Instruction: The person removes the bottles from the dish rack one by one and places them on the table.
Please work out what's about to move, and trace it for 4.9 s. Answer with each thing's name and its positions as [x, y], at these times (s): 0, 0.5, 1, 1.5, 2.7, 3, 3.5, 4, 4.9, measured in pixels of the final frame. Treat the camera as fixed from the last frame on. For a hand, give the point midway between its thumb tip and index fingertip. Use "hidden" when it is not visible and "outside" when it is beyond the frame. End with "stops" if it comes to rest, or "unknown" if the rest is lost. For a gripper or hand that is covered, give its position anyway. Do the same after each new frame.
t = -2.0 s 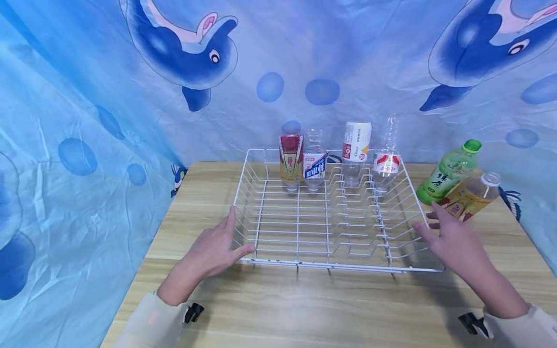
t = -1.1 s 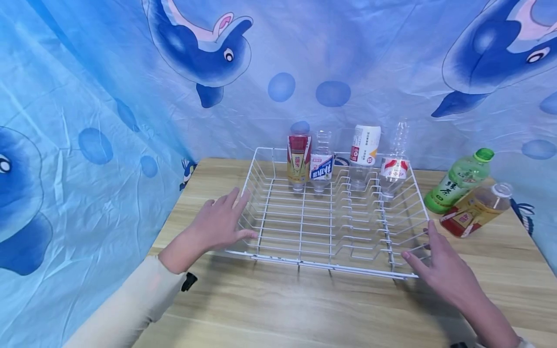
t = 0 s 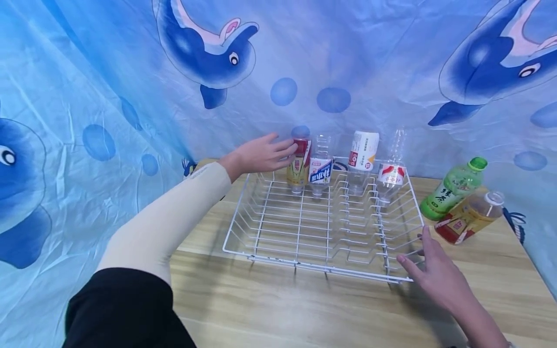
bottle with red and gold label: [298, 165] [298, 165] [298, 166] [293, 166] [281, 164] [275, 164] [274, 161] [296, 164] [319, 172]
left hand: [281, 153] [292, 155] [294, 154] [288, 154] [270, 153] [264, 156] [262, 161] [279, 165] [302, 174]
right hand: [411, 241] [410, 241] [410, 241] [410, 240] [410, 241] [411, 242] [412, 239] [378, 217] [318, 195]

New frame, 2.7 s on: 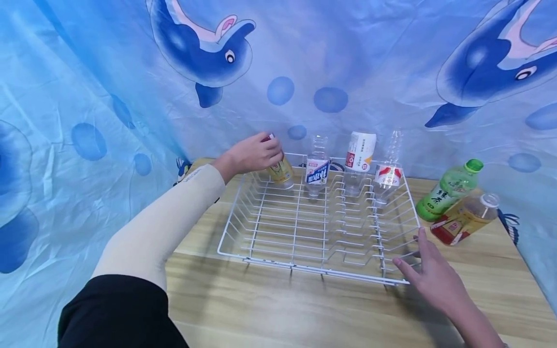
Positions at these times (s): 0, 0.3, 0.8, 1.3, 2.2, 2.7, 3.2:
bottle with red and gold label: [278, 164] [271, 164] [270, 161] [292, 165] [316, 173] [326, 178] [342, 177]
left hand: [266, 153] [260, 156] [258, 162] [275, 166] [299, 175] [308, 184] [294, 215]
right hand: [407, 243] [408, 244] [409, 241] [375, 219] [315, 196] [312, 180] [335, 181]

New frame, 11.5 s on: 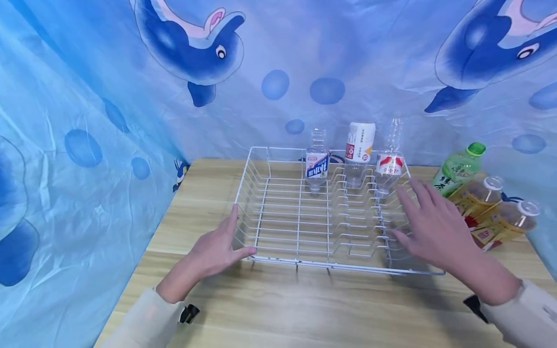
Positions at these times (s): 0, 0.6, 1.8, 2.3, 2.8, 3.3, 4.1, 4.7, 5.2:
clear bottle with blue and pink label: [317, 162] [317, 162] [315, 167] [315, 166] [310, 162] [319, 154] [332, 157] [327, 155] [318, 156]
left hand: [241, 227] [239, 228] [241, 226] [241, 226] [240, 226] [241, 225] [277, 197] [308, 174] [312, 166]
right hand: [391, 212] [346, 170] [313, 156] [313, 155] [311, 148] [322, 149] [331, 165] [324, 169] [316, 166]

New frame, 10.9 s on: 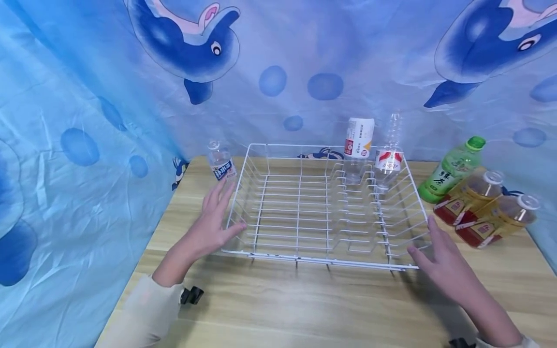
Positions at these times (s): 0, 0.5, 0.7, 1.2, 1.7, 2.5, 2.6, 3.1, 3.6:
left hand: [234, 202] [244, 220] [245, 222] [241, 227] [238, 228] unknown
right hand: [419, 231] [419, 227] [420, 211] [387, 165] [352, 146] [355, 145] [355, 142] [354, 130] unknown

